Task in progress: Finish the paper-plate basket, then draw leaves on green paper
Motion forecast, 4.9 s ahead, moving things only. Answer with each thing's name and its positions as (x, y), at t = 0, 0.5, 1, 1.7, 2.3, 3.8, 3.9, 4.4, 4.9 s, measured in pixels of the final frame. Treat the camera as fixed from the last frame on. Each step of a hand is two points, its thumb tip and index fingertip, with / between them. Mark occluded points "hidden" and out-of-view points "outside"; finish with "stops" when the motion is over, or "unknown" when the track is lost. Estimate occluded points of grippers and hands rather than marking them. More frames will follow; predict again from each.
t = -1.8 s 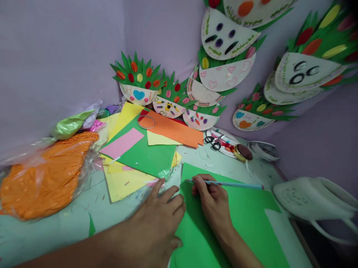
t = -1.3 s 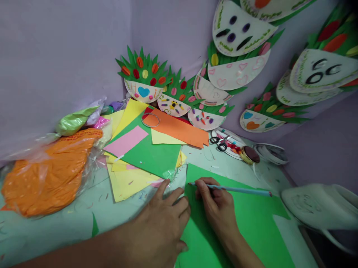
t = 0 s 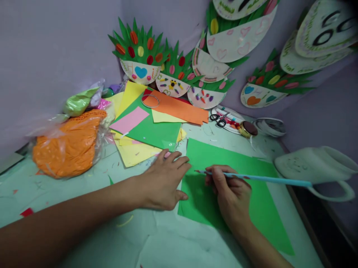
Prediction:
light blue pencil: (252, 177) (241, 229) (241, 232) (237, 228) (238, 230) (243, 231) (243, 229) (272, 226) (244, 217)
left hand: (187, 196)/(192, 168) (188, 192)/(189, 174) (188, 184)/(185, 177) (187, 184)/(185, 177) (187, 184)/(185, 177) (187, 184)/(185, 176) (187, 184)/(185, 176) (186, 205)/(186, 177) (185, 208)/(189, 174)
right hand: (211, 167)/(204, 176) (193, 213)/(186, 215) (192, 204)/(186, 199) (191, 202)/(185, 199) (190, 203)/(184, 203) (193, 214)/(190, 223) (193, 214)/(190, 225) (225, 205)/(215, 209) (202, 211)/(200, 233)

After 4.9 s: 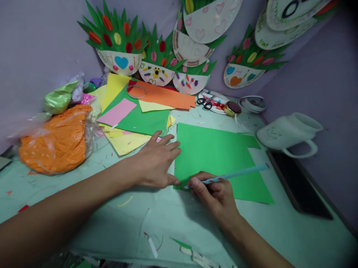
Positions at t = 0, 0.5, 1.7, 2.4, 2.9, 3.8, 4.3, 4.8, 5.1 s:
light blue pencil: (227, 176) (223, 175) (220, 160) (219, 154) (228, 129) (206, 152) (203, 155) (200, 160) (204, 162)
left hand: (179, 182)/(181, 154) (180, 182)/(181, 154) (179, 183)/(182, 153) (177, 182)/(184, 160) (181, 182)/(184, 150) (175, 166)/(180, 149) (172, 182)/(184, 153) (172, 179)/(185, 151) (180, 163)/(185, 152)
right hand: (192, 179)/(192, 198) (190, 178)/(194, 201) (193, 161)/(192, 177) (192, 156)/(192, 173) (200, 127)/(196, 138) (191, 147)/(186, 148) (189, 152)/(182, 149) stops

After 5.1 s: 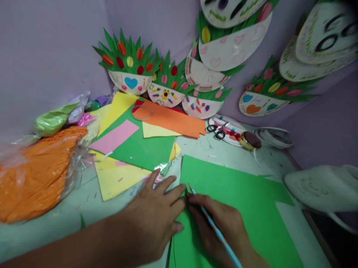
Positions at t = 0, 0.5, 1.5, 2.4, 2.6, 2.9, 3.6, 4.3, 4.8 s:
light blue pencil: (217, 232) (234, 247) (227, 240) (237, 174) (233, 175) (231, 176) (232, 180) (240, 201) (244, 219)
left hand: (182, 225)/(191, 203) (179, 226)/(184, 208) (180, 226)/(185, 207) (179, 237)/(191, 193) (179, 234)/(190, 192) (178, 235)/(190, 193) (184, 239)/(188, 194) (184, 240)/(189, 194) (184, 240)/(188, 196)
right hand: (195, 207)/(188, 200) (194, 207)/(190, 201) (192, 214)/(188, 199) (201, 168)/(196, 181) (198, 170)/(193, 180) (196, 172)/(191, 175) (196, 175)/(191, 178) (198, 191)/(194, 192) (200, 205)/(194, 204)

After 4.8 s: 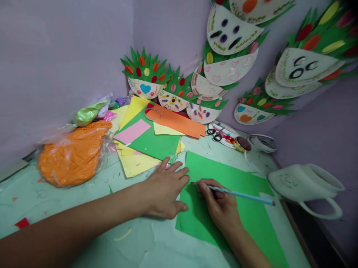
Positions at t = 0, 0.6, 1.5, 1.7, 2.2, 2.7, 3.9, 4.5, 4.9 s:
light blue pencil: (232, 193) (238, 215) (247, 256) (244, 259) (289, 264) (232, 263) (265, 237) (220, 161) (218, 161)
right hand: (201, 184)/(196, 186) (200, 200)/(194, 203) (199, 233)/(191, 234) (198, 236)/(190, 237) (240, 221)/(232, 212) (204, 231)/(201, 213) (221, 203)/(212, 193) (195, 163)/(193, 175) (193, 165)/(192, 178)

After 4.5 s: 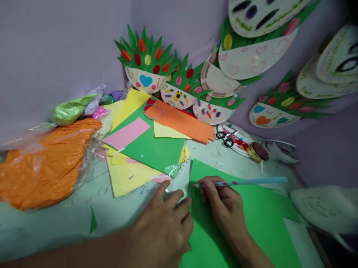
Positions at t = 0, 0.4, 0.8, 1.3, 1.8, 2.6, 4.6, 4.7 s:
light blue pencil: (241, 182) (233, 182) (230, 178) (233, 177) (263, 196) hidden hidden outside
large green paper sheet: (241, 222) (241, 222) (241, 222) (241, 222) (241, 222) (231, 225) (239, 233) (242, 230)
pointed green paper scrap: hidden hidden hidden hidden hidden outside (170, 135) (170, 135)
left hand: (194, 247)/(190, 221) (196, 244)/(190, 220) (195, 237)/(189, 223) (193, 233)/(189, 222) (195, 245)/(190, 223) (196, 237)/(196, 180) (172, 135)/(173, 129) (198, 175)/(204, 174)
right hand: (205, 181)/(201, 195) (201, 183)/(199, 200) (200, 180)/(200, 198) (203, 176)/(199, 186) (217, 174)/(212, 173) outside unknown

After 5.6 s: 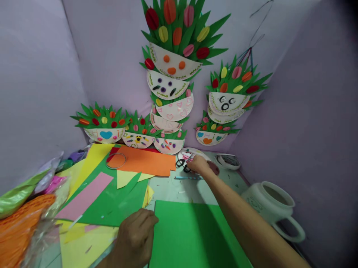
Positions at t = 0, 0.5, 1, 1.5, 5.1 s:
large green paper sheet: (196, 240) (203, 254) stops
black-handled scissors: (184, 164) (191, 183) (175, 226) hidden (165, 250)
paper-plate basket with purple and red dashes: (169, 143) (172, 156) (173, 163) stops
left hand: (151, 224)/(161, 224) (154, 209)/(154, 206) (172, 241)/(174, 228) unknown
right hand: (187, 163)/(188, 161) (197, 187)/(195, 189) (182, 228)/(179, 225) (192, 184)/(194, 183) unknown

